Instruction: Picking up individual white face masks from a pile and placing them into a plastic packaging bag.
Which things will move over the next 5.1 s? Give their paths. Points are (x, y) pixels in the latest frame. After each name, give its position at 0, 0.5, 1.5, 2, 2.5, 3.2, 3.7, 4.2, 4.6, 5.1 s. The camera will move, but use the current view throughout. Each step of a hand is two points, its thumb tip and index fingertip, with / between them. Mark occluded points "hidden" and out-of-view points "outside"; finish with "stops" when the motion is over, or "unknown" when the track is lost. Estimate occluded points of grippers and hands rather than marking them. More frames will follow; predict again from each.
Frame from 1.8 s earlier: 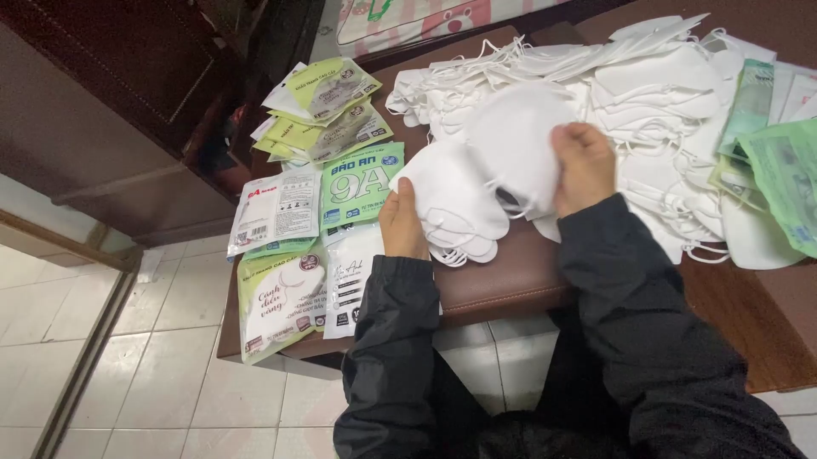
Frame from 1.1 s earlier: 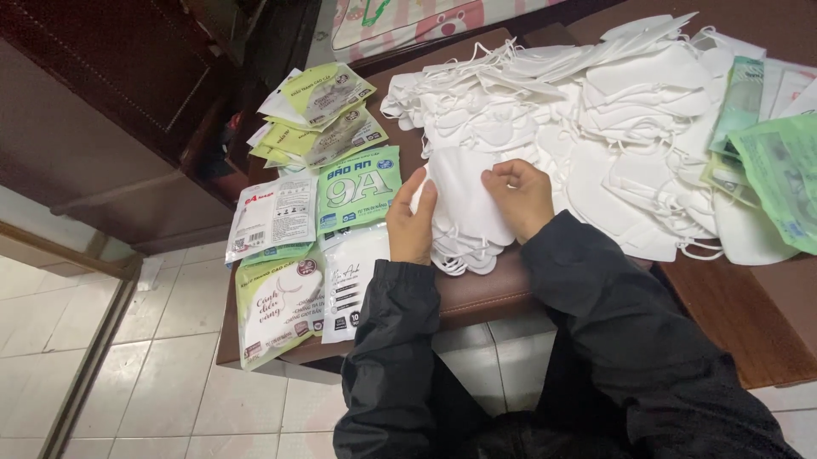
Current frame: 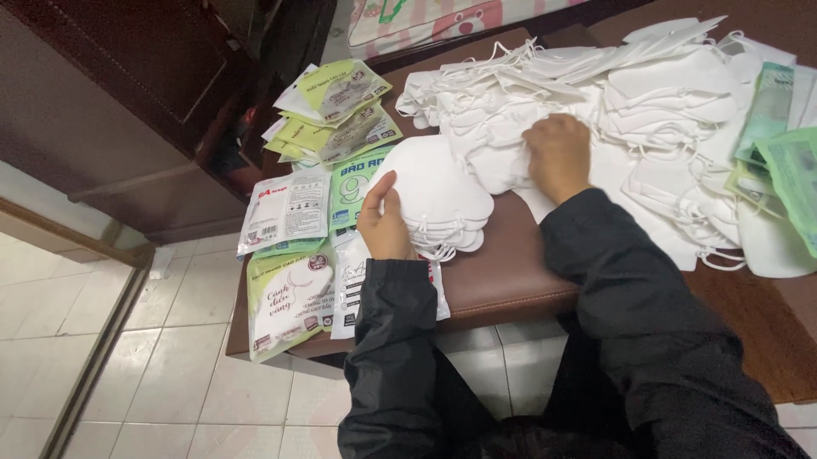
stack of white face masks: (434, 195) (440, 198) (451, 207) (445, 206) (453, 208) (455, 209) (450, 208) (478, 228) (477, 228) (466, 210)
white face mask: (434, 182) (441, 185) (451, 194) hidden hidden hidden hidden hidden hidden hidden
white face mask: hidden (538, 142) (554, 116) (445, 191) (453, 199) (455, 201) (450, 201) hidden hidden hidden
white face mask: hidden hidden hidden hidden (535, 146) (531, 150) (535, 162) (478, 213) (477, 214) (502, 174)
left hand: (389, 192)/(388, 175) (397, 190)/(398, 174) (411, 192)/(413, 177) (417, 190)/(410, 186) (419, 194)/(423, 176) (420, 186)/(420, 176) (416, 184)/(419, 176) (440, 193)/(439, 187) (443, 193)/(440, 187) (451, 185)/(438, 173)
right hand: (535, 143)/(524, 138) (552, 145)/(566, 128) (581, 121)/(588, 119) (453, 240)/(462, 239) (546, 159)/(573, 129) (556, 164)/(546, 152) (576, 120)/(576, 120) (513, 167)/(512, 161) (504, 183)/(507, 172) (520, 159)/(524, 156)

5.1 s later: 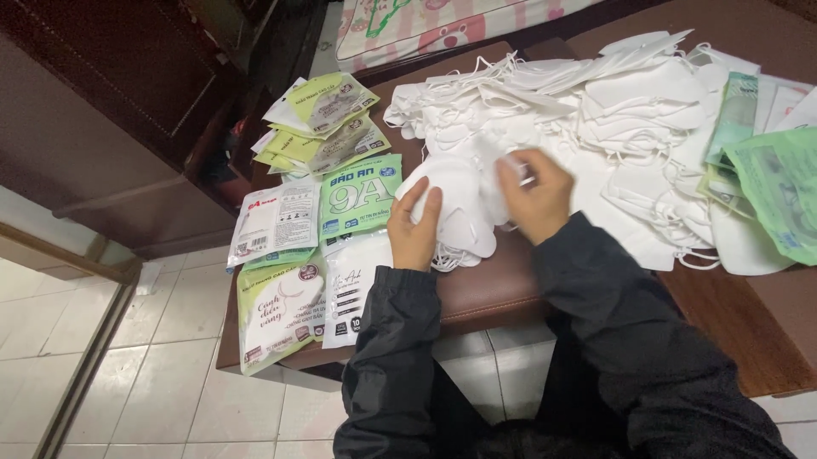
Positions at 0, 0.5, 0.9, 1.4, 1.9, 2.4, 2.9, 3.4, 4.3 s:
stack of white face masks: (453, 214) (454, 213) (459, 211) (447, 214) (464, 233) (445, 216) (478, 233) (411, 197) (459, 214)
white face mask: (488, 179) (456, 200) (459, 201) (447, 204) hidden hidden hidden hidden hidden
white face mask: hidden hidden hidden (525, 153) (525, 147) (512, 173) (474, 216) (406, 188) hidden
white face mask: hidden hidden hidden hidden hidden hidden hidden (501, 183) (462, 180)
left hand: (438, 190)/(425, 179) (416, 197)/(411, 186) (446, 201)/(416, 166) (420, 200)/(395, 167) (431, 208)/(440, 182) (426, 209)/(447, 204) (463, 202)/(463, 196) (367, 189)/(370, 191) (415, 174)/(424, 185)
right hand: (504, 163)/(508, 160) (473, 183)/(491, 147) (469, 189)/(490, 151) (539, 180)/(524, 158) (573, 124)/(572, 119) (547, 150)/(540, 125) (478, 165)/(469, 145) (517, 209)/(486, 192) (494, 204)/(478, 198)

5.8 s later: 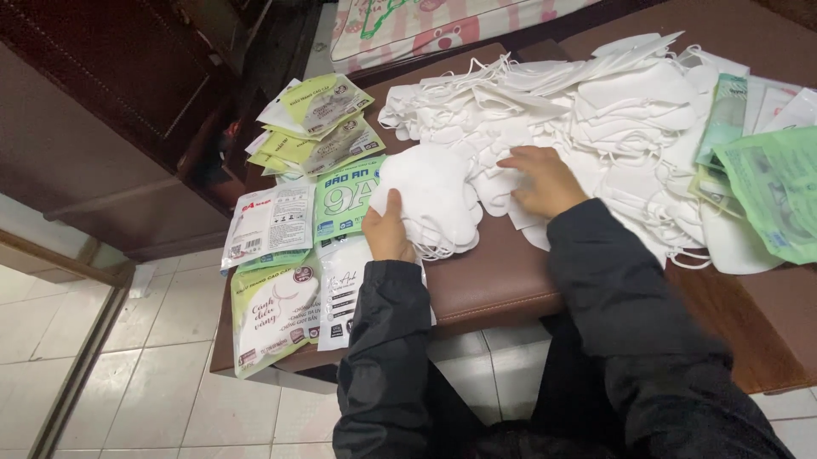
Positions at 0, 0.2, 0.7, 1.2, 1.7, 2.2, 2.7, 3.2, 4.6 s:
stack of white face masks: (428, 200) (429, 200) (442, 208) (476, 202) (512, 203) (495, 187) (474, 191) (446, 184) (469, 189)
white face mask: hidden hidden (520, 100) (558, 120) (516, 171) (483, 164) (470, 165) (449, 163) hidden
white face mask: hidden hidden hidden hidden hidden hidden hidden (517, 175) (471, 176)
left hand: (392, 190)/(385, 191) (393, 190)/(386, 191) (405, 192)/(399, 192) (445, 183)/(438, 183) (485, 168)/(471, 164) (464, 176)/(426, 129) (428, 188)/(443, 173) (416, 180)/(428, 167) (443, 174)/(440, 176)
right hand: (517, 195)/(502, 167) (511, 184)/(498, 167) (540, 123)/(534, 106) (599, 99)/(599, 82) (548, 158)/(540, 149) (542, 175)/(549, 146) (549, 177)/(552, 169) (546, 177)/(549, 171) (542, 176)/(565, 149)

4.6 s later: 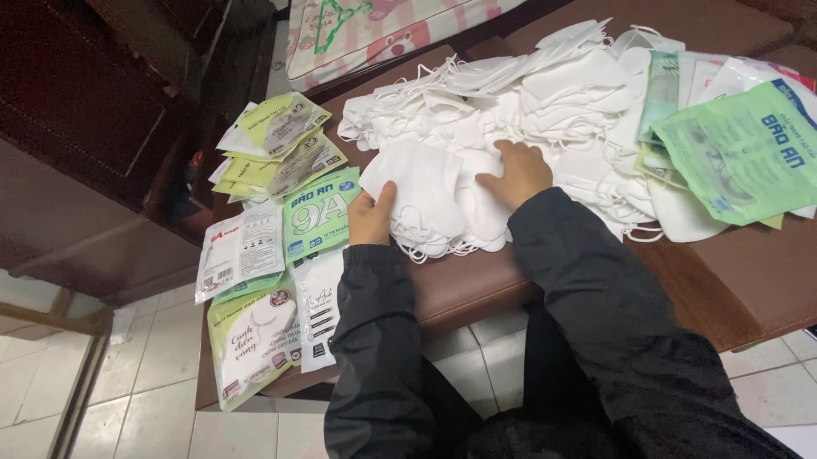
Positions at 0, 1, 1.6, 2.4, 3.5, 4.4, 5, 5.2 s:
stack of white face masks: (416, 195) (418, 201) (398, 191) (378, 180) (388, 188) (393, 187) (419, 196) (432, 202)
white face mask: (483, 198) (424, 186) (398, 181) hidden hidden hidden hidden hidden
white face mask: hidden hidden (478, 143) (378, 167) (387, 175) hidden hidden hidden
white face mask: hidden hidden hidden (465, 193) (483, 143) (396, 176) hidden hidden
white face mask: hidden hidden hidden hidden hidden (465, 199) (440, 178) (439, 190)
left hand: (388, 184)/(386, 185) (389, 183)/(386, 187) (368, 180)/(364, 183) (347, 179)/(339, 179) (362, 181)/(351, 182) (367, 181)/(358, 181) (393, 181)/(381, 180) (410, 183)/(398, 181)
right hand: (481, 174)/(500, 145) (474, 150)/(481, 143) (520, 122)/(520, 122) (463, 180)/(476, 151) (506, 122)/(518, 114) (472, 192)/(474, 174) (481, 141)/(486, 137) (468, 150)/(473, 147)

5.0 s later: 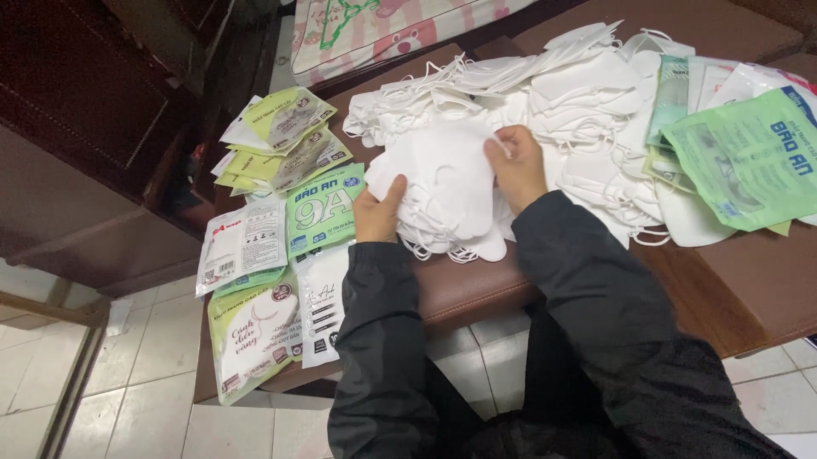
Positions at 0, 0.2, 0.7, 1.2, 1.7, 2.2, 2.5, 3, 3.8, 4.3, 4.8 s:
stack of white face masks: (425, 194) (437, 200) (399, 181) (397, 183) (402, 189) (445, 202) (443, 201) (442, 200) (444, 194) (380, 173) (387, 177)
white face mask: (447, 176) (445, 188) (402, 171) (398, 173) (403, 179) hidden hidden hidden hidden hidden hidden
white face mask: hidden hidden (473, 207) (483, 163) (499, 151) (455, 185) (454, 185) (453, 182) (453, 185) (380, 160) (388, 167)
white face mask: hidden hidden hidden hidden hidden hidden hidden hidden hidden (469, 192) (473, 162)
left hand: (399, 178)/(387, 176) (417, 180)/(404, 178) (373, 176)/(360, 175) (374, 176)/(361, 177) (383, 178)/(369, 178) (417, 179)/(409, 181) (415, 177)/(410, 182) (415, 180)/(405, 180) (411, 168)/(407, 174) (353, 173)/(342, 176) (362, 172)/(347, 171)
right hand: (489, 140)/(495, 136) (476, 149)/(481, 146) (481, 193)/(483, 179) (524, 127)/(524, 120) (537, 121)/(537, 119) (486, 146)/(486, 141) (490, 146)/(489, 141) (487, 143)/(487, 140) (489, 147)/(486, 146) (479, 171)/(490, 147) (494, 150)/(508, 139)

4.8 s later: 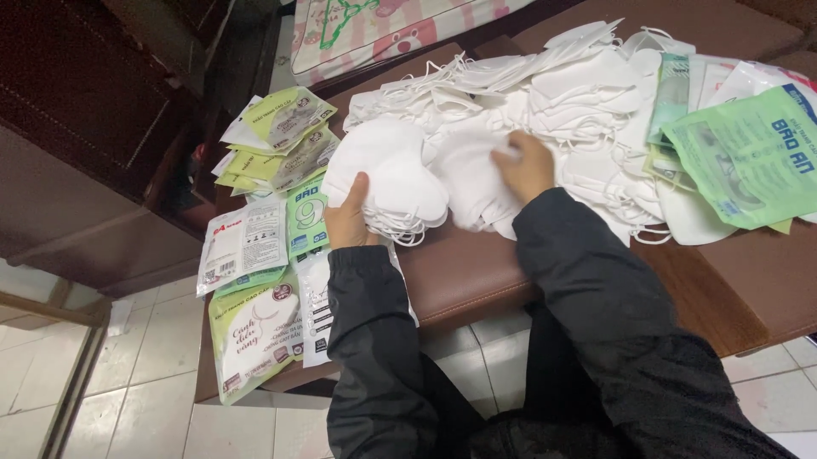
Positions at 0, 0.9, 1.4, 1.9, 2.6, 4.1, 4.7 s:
stack of white face masks: (387, 179) (450, 194) (447, 193) (453, 188) (463, 185) (375, 170) (408, 188)
white face mask: (472, 163) (457, 176) (459, 175) (454, 177) (463, 176) (369, 160) (408, 180)
left hand: (362, 173)/(347, 172) (429, 169)/(415, 177) (428, 168)/(395, 167) (435, 169)/(422, 169) (435, 171)/(432, 171) (343, 174)/(344, 176) (394, 181)/(387, 182)
right hand: (493, 151)/(508, 139) (495, 146)/(492, 149) (504, 133)/(499, 133) (458, 150)/(481, 132) (471, 151)/(482, 141) (488, 193)/(495, 163) (528, 153)/(532, 143)

